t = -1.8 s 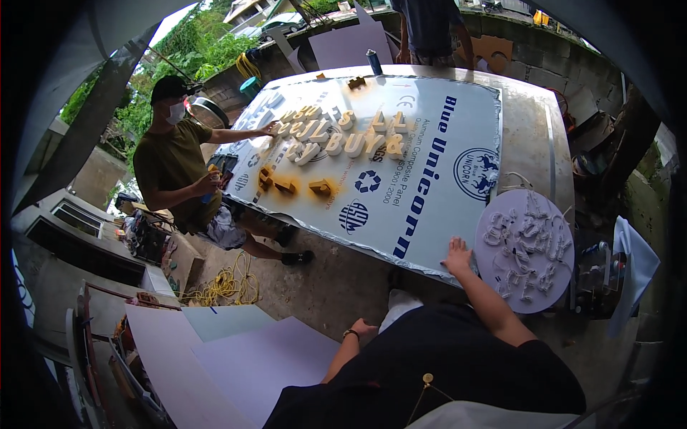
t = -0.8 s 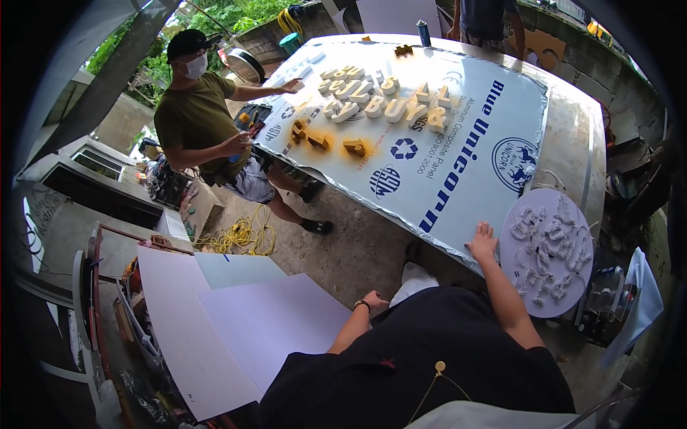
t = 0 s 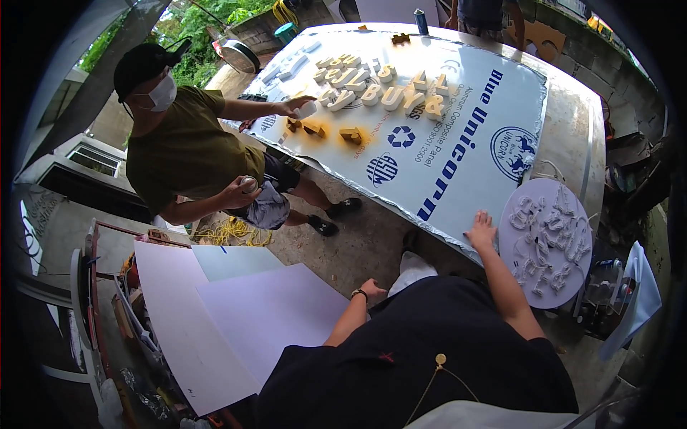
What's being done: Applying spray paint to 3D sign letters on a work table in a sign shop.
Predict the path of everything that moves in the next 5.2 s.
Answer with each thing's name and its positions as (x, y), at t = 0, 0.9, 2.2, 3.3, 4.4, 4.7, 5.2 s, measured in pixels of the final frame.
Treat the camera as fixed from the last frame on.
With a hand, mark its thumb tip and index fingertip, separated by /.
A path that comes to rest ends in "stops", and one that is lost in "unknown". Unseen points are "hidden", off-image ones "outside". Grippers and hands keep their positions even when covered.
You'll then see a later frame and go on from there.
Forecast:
left hand: (386, 292)/(376, 282) (385, 293)/(377, 284) (386, 314)/(381, 306) (465, 321)/(456, 312) (428, 337)/(417, 334) (425, 342)/(414, 338) (429, 328)/(420, 323)
right hand: (467, 234)/(481, 210) (466, 234)/(481, 210) (510, 337)/(508, 339) (538, 359)/(536, 361) (529, 331)/(529, 332) stops

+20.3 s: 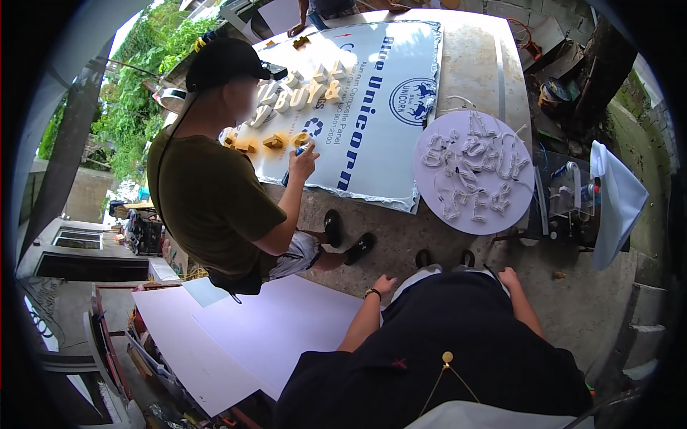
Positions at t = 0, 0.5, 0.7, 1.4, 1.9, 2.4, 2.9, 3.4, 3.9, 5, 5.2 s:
left hand: (397, 278)/(390, 279) (397, 279)/(390, 279) (397, 280)/(390, 278) (399, 282)/(392, 280) (400, 279)/(392, 277) (400, 280)/(391, 279) (397, 272)/(388, 270) (388, 267)/(371, 258) (399, 277)/(391, 275) stops

